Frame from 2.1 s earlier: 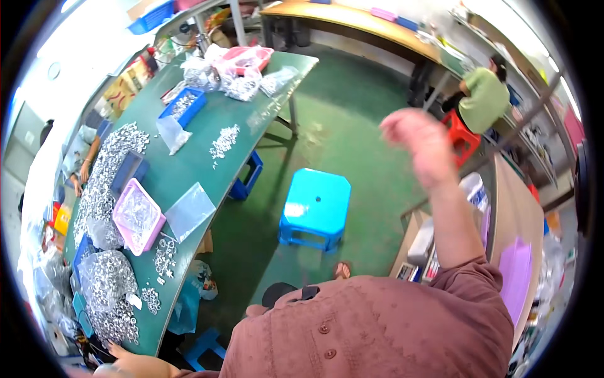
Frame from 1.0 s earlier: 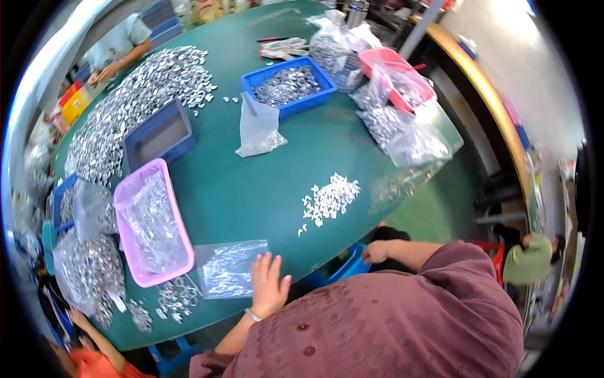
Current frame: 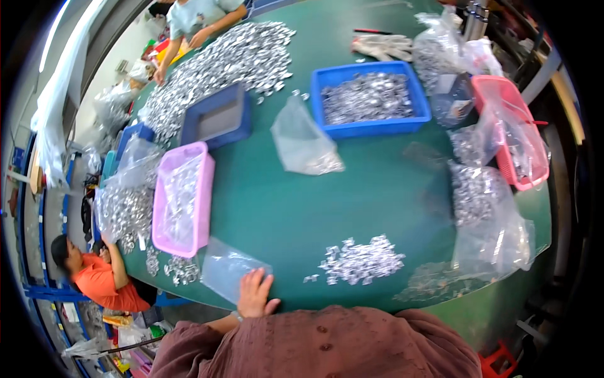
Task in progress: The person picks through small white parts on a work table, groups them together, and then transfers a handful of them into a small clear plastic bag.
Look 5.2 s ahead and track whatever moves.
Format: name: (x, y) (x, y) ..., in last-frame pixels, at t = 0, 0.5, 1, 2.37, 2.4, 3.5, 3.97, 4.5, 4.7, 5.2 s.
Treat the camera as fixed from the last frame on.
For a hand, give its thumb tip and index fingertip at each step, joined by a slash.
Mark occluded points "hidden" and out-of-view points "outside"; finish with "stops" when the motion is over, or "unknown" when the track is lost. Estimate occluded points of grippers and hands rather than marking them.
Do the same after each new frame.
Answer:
left hand: (280, 300)/(270, 277) (282, 303)/(281, 283) (274, 292)/(276, 280) (273, 279)/(277, 268) (276, 280)/(280, 268) (263, 301)/(267, 289) (285, 283)/(290, 271) (300, 283)/(311, 275) (297, 284)/(307, 278) (288, 279)/(292, 274)
right hand: (389, 321)/(392, 315) (364, 319)/(368, 313) (341, 306)/(343, 297) (357, 369)/(359, 364) (357, 368)/(358, 364) (320, 337)/(317, 328) (352, 282)/(356, 260) (340, 269)/(335, 255) (341, 272)/(337, 261) (330, 277)/(330, 273)

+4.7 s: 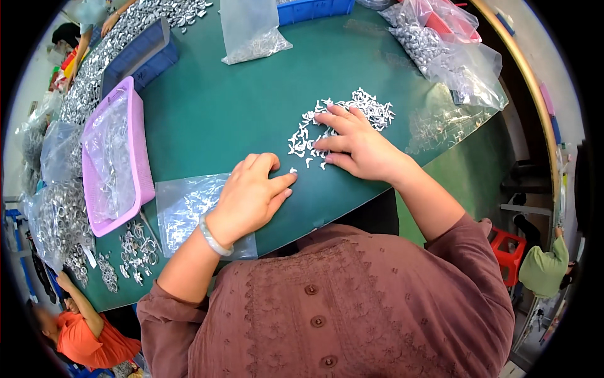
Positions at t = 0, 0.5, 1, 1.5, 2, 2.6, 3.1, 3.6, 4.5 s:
small white curved part: (308, 162) (308, 162) (306, 167) (305, 166) (300, 172) (294, 180) (294, 184) hidden hidden
left hand: (285, 191)/(294, 176) (270, 189)/(273, 178) (283, 179)/(284, 167) (284, 178)/(281, 175) (283, 173)/(279, 169) (280, 184)/(275, 157) (284, 187)/(278, 159) (272, 179)/(274, 174) (281, 164)/(287, 154)
right hand: (329, 155)/(319, 142) (321, 164)/(319, 159) (312, 168)/(310, 162) (308, 170)/(311, 163) (305, 175)/(307, 171) (298, 178)/(292, 145) (297, 182)/(293, 145) (308, 152)/(305, 144) (316, 169)/(306, 162)

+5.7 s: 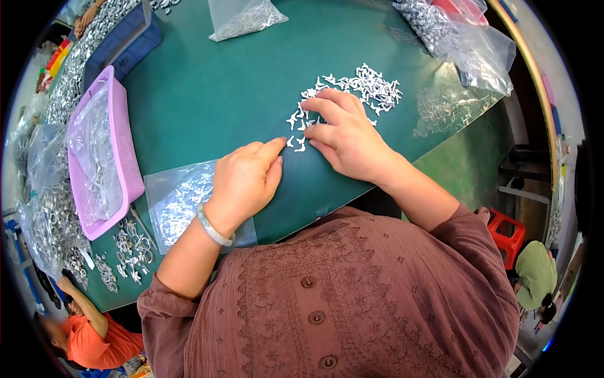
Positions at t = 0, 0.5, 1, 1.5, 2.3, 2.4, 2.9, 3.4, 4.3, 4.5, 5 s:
left hand: (278, 158)/(284, 144) (282, 137)/(282, 123) (281, 136)/(282, 126) (276, 149)/(286, 138) (287, 166)/(293, 150) (288, 165)/(294, 149) (287, 142)/(296, 121) (289, 144)/(302, 123) (296, 149)/(311, 135) (294, 150)/(311, 138) (295, 161)/(317, 147)
right hand: (316, 142)/(310, 137) (313, 138)/(307, 133) (310, 130)/(302, 126) (315, 118)/(307, 115) (328, 116)/(305, 106) (327, 117)/(304, 108) (329, 125)/(311, 120) (332, 131)/(315, 127) (347, 141)/(332, 137) (350, 148)/(334, 145) (347, 157)/(326, 152)

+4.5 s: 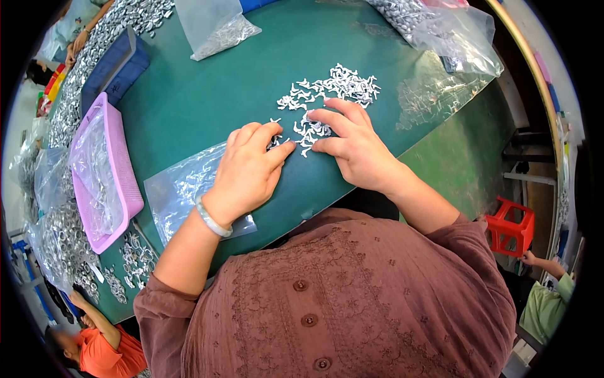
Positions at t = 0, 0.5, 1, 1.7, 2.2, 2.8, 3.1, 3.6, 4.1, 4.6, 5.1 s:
left hand: (277, 157)/(292, 144) (278, 167)/(298, 151) (279, 163)/(298, 150) (274, 145)/(290, 129) (279, 141)/(299, 124) (297, 128)/(299, 120) (290, 134)/(290, 129) (288, 135)/(298, 123) (283, 136)/(299, 124) (291, 137)/(300, 127) (299, 133)/(297, 129)
right hand: (332, 149)/(316, 147) (331, 159)/(309, 155) (335, 153)/(315, 145) (329, 146)/(308, 136) (332, 144)/(312, 137) (342, 136)/(328, 132) (342, 147)/(324, 141) (338, 143)/(316, 130) (338, 145)/(317, 133) (334, 143)/(321, 136) (314, 128)/(314, 125)

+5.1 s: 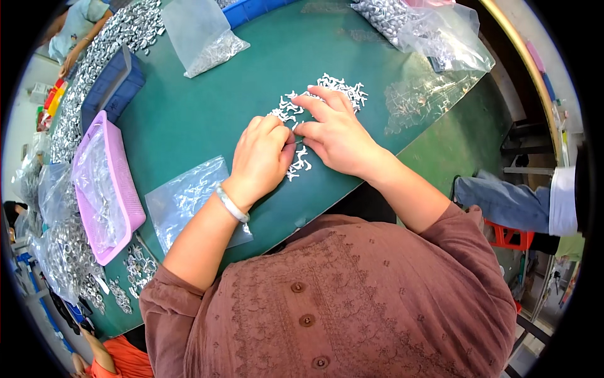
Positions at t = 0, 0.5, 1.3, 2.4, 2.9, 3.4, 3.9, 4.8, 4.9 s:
pile of small white parts: (317, 104) (305, 113) (305, 113) (305, 113) (305, 113) (305, 113) (317, 109) stops
small white curved part: hidden (254, 147) (227, 170) (239, 168) (241, 165) hidden hidden hidden hidden
small white curved part: hidden (260, 150) (234, 173) (243, 175) (246, 170) hidden hidden hidden hidden
left hand: (290, 144)/(288, 140) (246, 144)/(254, 145) (220, 167)/(227, 173) (228, 166)/(239, 169) (231, 168)/(242, 168) (266, 181)/(266, 178) (289, 174)/(296, 156) (293, 152)/(303, 140) (292, 153)/(303, 141)
right hand: (305, 138)/(304, 135) (264, 149)/(264, 152) (236, 172)/(233, 175) (245, 174)/(244, 175) (247, 169)/(245, 174) (319, 138)/(313, 136) (333, 150)/(324, 141) (332, 145)/(316, 133) (333, 139)/(316, 127)

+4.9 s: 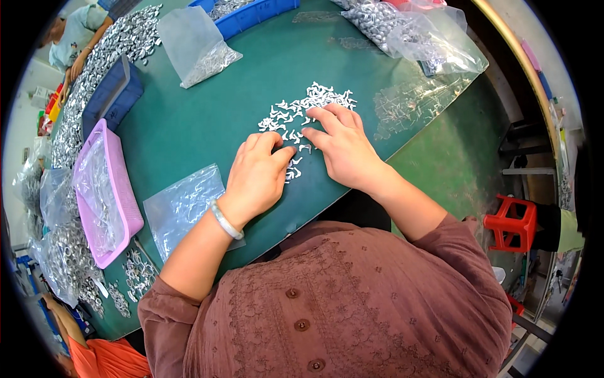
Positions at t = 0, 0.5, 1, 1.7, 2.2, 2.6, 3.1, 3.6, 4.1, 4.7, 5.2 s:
pile of small white parts: (305, 113) (302, 117) (309, 113) (309, 112) (314, 109) (318, 107) (312, 109) (299, 123) (292, 131) (290, 135) (286, 135)
left hand: (283, 162)/(293, 149) (268, 152)/(280, 137) (272, 163)/(291, 148) (275, 168)/(294, 157) (279, 171)/(300, 158) (280, 145)/(300, 126) (276, 155)/(296, 143) (261, 140)/(277, 126) (268, 138)/(267, 129) (264, 143)/(265, 132) (260, 161)/(258, 153)
right hand: (323, 147)/(306, 136) (320, 145)/(302, 138) (339, 155)/(323, 148) (328, 163)/(309, 154) (346, 153)/(326, 142) (348, 140)/(332, 128) (336, 140)/(317, 131) (324, 129)/(305, 122) (313, 130)/(296, 125) (305, 132)/(286, 128) (308, 137)/(290, 131)

